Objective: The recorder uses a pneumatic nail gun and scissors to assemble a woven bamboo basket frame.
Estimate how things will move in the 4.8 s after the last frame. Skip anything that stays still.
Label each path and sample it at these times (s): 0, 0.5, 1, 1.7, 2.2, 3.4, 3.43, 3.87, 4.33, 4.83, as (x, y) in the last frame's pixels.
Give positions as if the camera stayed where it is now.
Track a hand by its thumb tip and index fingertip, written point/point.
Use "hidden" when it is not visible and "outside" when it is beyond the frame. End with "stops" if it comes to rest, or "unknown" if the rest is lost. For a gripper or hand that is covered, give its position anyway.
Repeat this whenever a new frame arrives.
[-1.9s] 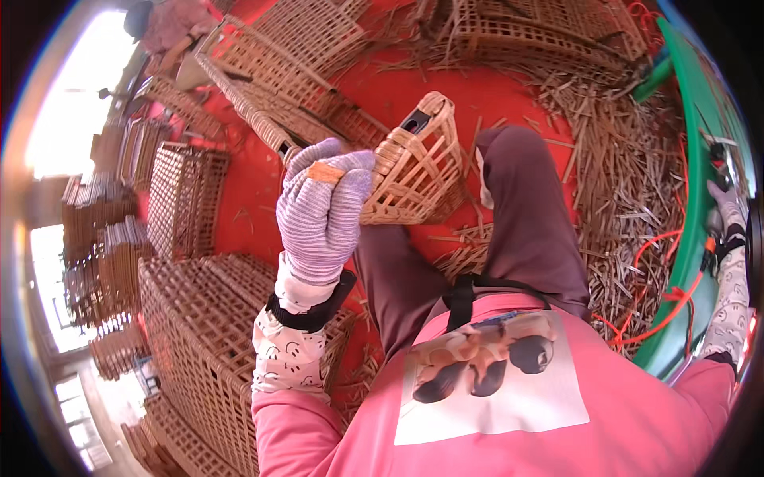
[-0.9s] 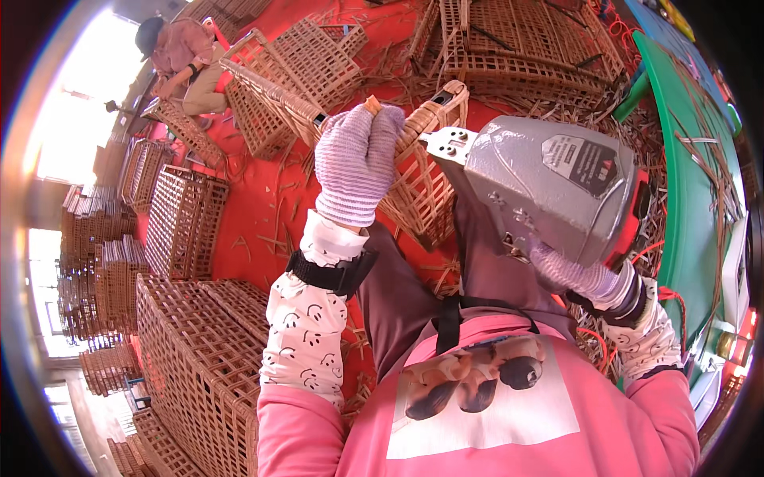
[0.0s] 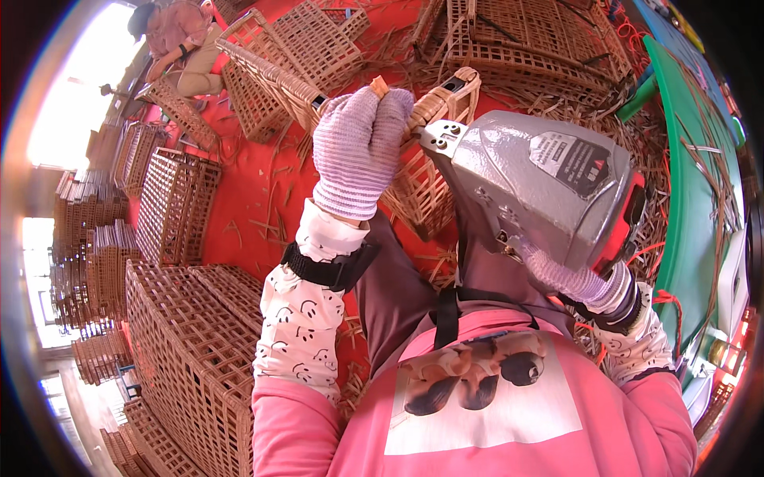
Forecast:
woven basket frame: (396, 153) (392, 160) (380, 160) (375, 156) (365, 153) (356, 212) (345, 221) (339, 231) (342, 231) (353, 228)
gray pneumatic nail gun: (537, 188) (526, 201) (501, 232) (674, 159) (705, 239) hidden hidden hidden hidden (713, 237)
pink-handled scissors: (673, 378) (673, 378) (673, 378) (673, 378) (673, 378) (685, 246) (657, 230) (414, 236) (443, 213) (687, 348)
left hand: (395, 101)/(397, 102) (378, 112)/(382, 108) (373, 125)/(367, 133) (384, 184)/(358, 146) (349, 195)/(336, 159) (384, 309)/(386, 297) (386, 309)/(386, 298) (401, 310)/(394, 305) (452, 359)/(438, 336) (383, 255)/(353, 228)
right hand: (523, 250)/(511, 217) (526, 252)/(508, 222) (494, 281)/(472, 236) (672, 190)/(665, 157) (698, 225)/(705, 224) (688, 252)/(695, 211) (670, 231)/(674, 185) (463, 232)/(387, 179) (483, 214)/(442, 144) (691, 326)/(694, 337)

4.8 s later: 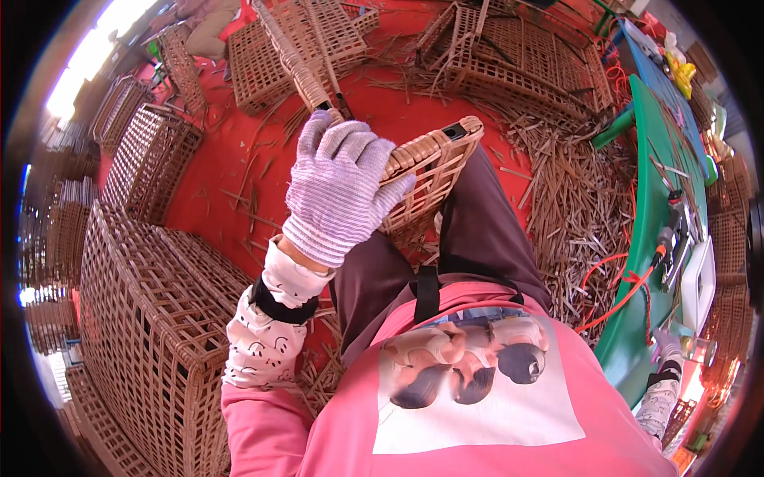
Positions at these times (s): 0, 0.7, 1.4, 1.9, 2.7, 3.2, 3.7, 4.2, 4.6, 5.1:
woven basket frame: (382, 149) (349, 145) (364, 114) (365, 74) (383, 90) (425, 89) (443, 93) (436, 90) (437, 80) (427, 74)
left hand: (407, 177)/(388, 142) (398, 186)/(330, 145) (381, 190)/(327, 138) (372, 203)/(328, 148) (388, 163)/(326, 110) (455, 199)/(412, 149) (468, 229)/(448, 184) (452, 140)/(443, 130) (475, 29)/(458, 58) (486, 23)/(463, 38)
right hand: (659, 329)/(661, 342) (422, 188)/(417, 142) (424, 197)/(412, 150) (429, 196)/(422, 167) (443, 184)/(428, 150) (556, 141)/(538, 134) (602, 147)/(588, 143) (612, 144)/(595, 138) (609, 146)/(593, 143) (602, 144)/(587, 142)

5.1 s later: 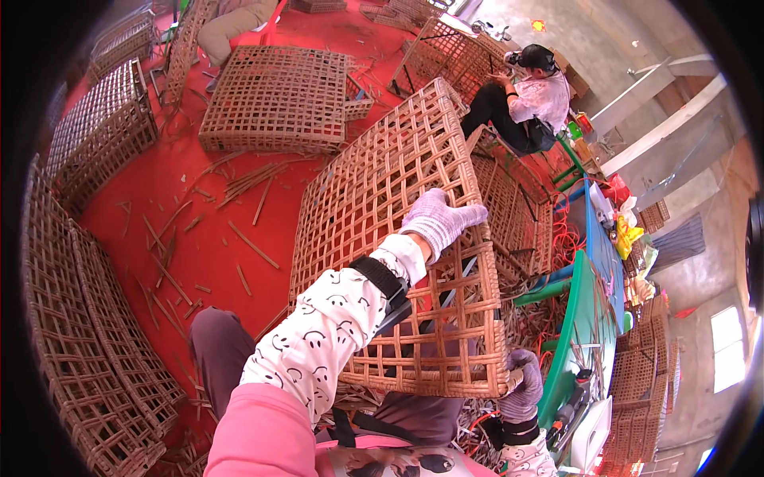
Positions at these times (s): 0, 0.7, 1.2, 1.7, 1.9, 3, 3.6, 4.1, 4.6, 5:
woven basket frame: (394, 244) (364, 247) (388, 233) (415, 186) (464, 222) (370, 279) (280, 220) (264, 276) (319, 295) (407, 318)
left hand: (481, 214)/(446, 208) (311, 249)/(302, 190) (235, 378)/(233, 306) (174, 200)/(167, 158) (244, 226)/(218, 170) (245, 427)/(236, 423) (347, 453)/(349, 441) (167, 309)/(116, 270) (241, 363)/(216, 329) (365, 407)/(368, 391)
right hand: (533, 366)/(518, 354) (363, 471)/(346, 424) (475, 190)/(485, 180) (528, 129)/(544, 136) (428, 215)/(437, 213) (450, 257)/(485, 226) (330, 275)/(331, 262) (424, 244)/(396, 230) (504, 278)/(502, 263) (555, 298)/(549, 279)

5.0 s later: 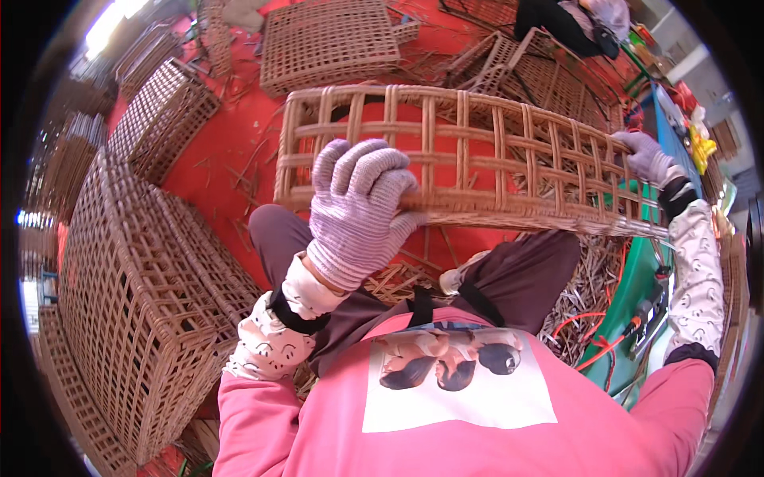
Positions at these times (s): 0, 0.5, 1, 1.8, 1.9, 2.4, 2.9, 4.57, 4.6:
woven basket frame: (466, 157) (500, 157) (489, 147) (493, 151) (496, 153) (546, 182) (529, 157) (440, 150) (440, 150)
gray pneumatic nail gun: (655, 304) (655, 304) (655, 304) (655, 304) (655, 304) (655, 304) (656, 302) (572, 185) (569, 188)
left hand: (421, 220)/(416, 184) (475, 195)/(485, 163) (460, 194)/(443, 148) (484, 211)/(502, 177) (477, 195)/(485, 163) (427, 160)/(430, 129) (469, 184)/(462, 151) (478, 209)/(468, 216) (477, 209)/(467, 216)
right hand: (621, 165)/(610, 144) (682, 198)/(683, 180) (642, 351)/(641, 356) (638, 340)/(635, 344) (636, 341)/(634, 345) (642, 353)/(640, 354) (645, 297)/(651, 296) (567, 244)/(571, 240) (565, 243)/(570, 240)

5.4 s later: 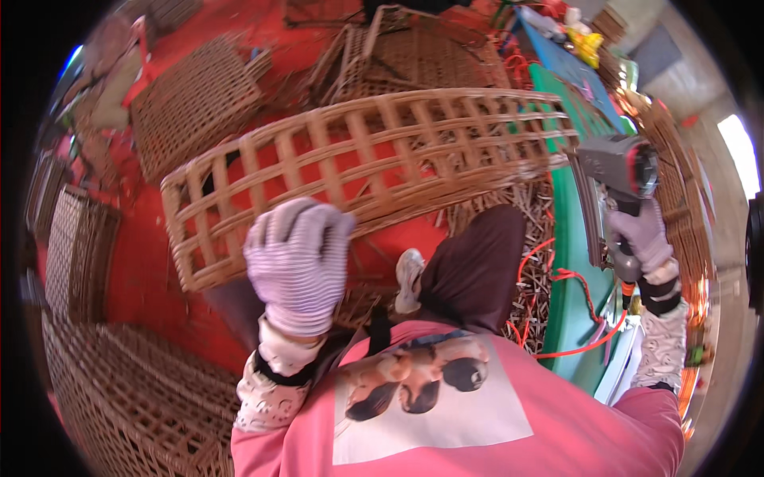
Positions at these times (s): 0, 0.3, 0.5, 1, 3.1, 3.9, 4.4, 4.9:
woven basket frame: (364, 173) (409, 144) (414, 142) (380, 145) (350, 184) (345, 182) (363, 177) (399, 174)
gray pneumatic nail gun: (617, 191) (616, 236) (608, 270) (608, 270) (579, 199) (549, 194) (618, 244) (600, 267)
left hand: (341, 221)/(329, 219) (336, 208)/(316, 189) (331, 217)/(320, 187) (193, 210)/(182, 179) (441, 244)/(445, 233) (439, 241)/(447, 229) (418, 201)/(424, 185) (419, 214)/(422, 176)
right hand: (612, 218)/(611, 207) (605, 251)/(617, 240) (588, 212)/(605, 184) (527, 168)/(537, 138) (570, 214)/(568, 219) (527, 206)/(521, 211) (610, 259)/(615, 241) (585, 271)/(602, 262)

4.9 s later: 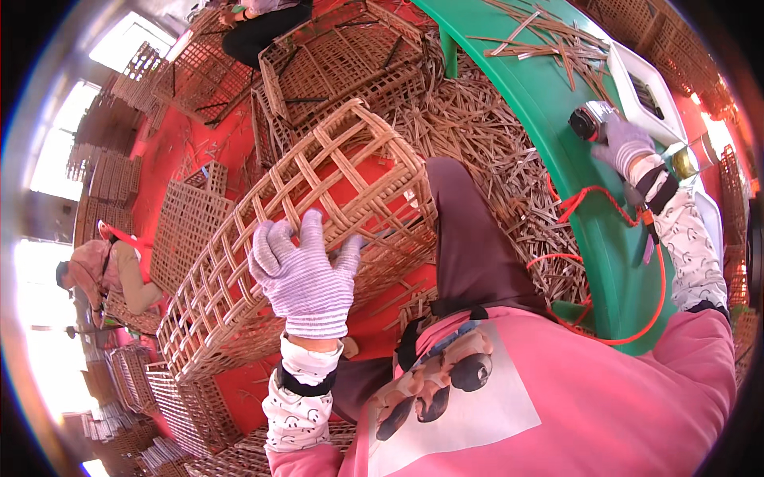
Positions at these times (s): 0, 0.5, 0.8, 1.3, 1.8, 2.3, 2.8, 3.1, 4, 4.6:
woven basket frame: (298, 233) (242, 283) (200, 348) (169, 345) (222, 316) (245, 307) (184, 306) (229, 279) (297, 262) (297, 263)
gray pneumatic nail gun: (606, 137) (606, 143) (606, 143) (606, 143) (606, 143) (606, 143) (606, 143) (606, 143) (606, 143) (609, 118)
left hand: (348, 243)/(316, 218) (170, 309)/(153, 302) (139, 381)/(131, 383) (154, 325)/(130, 325) (337, 182)/(335, 166) (245, 332)/(233, 338) (192, 347)/(181, 353) (211, 328)/(180, 334) (361, 293)/(323, 278) (352, 304)/(320, 284)
right hand: (599, 147)/(612, 124) (377, 279)/(365, 240) (315, 299)/(305, 282) (220, 236)/(171, 199) (187, 347)/(155, 331) (191, 325)/(177, 308) (104, 210)/(99, 191) (370, 112)/(358, 90) (516, 141)/(518, 114) (608, 132)/(617, 108)

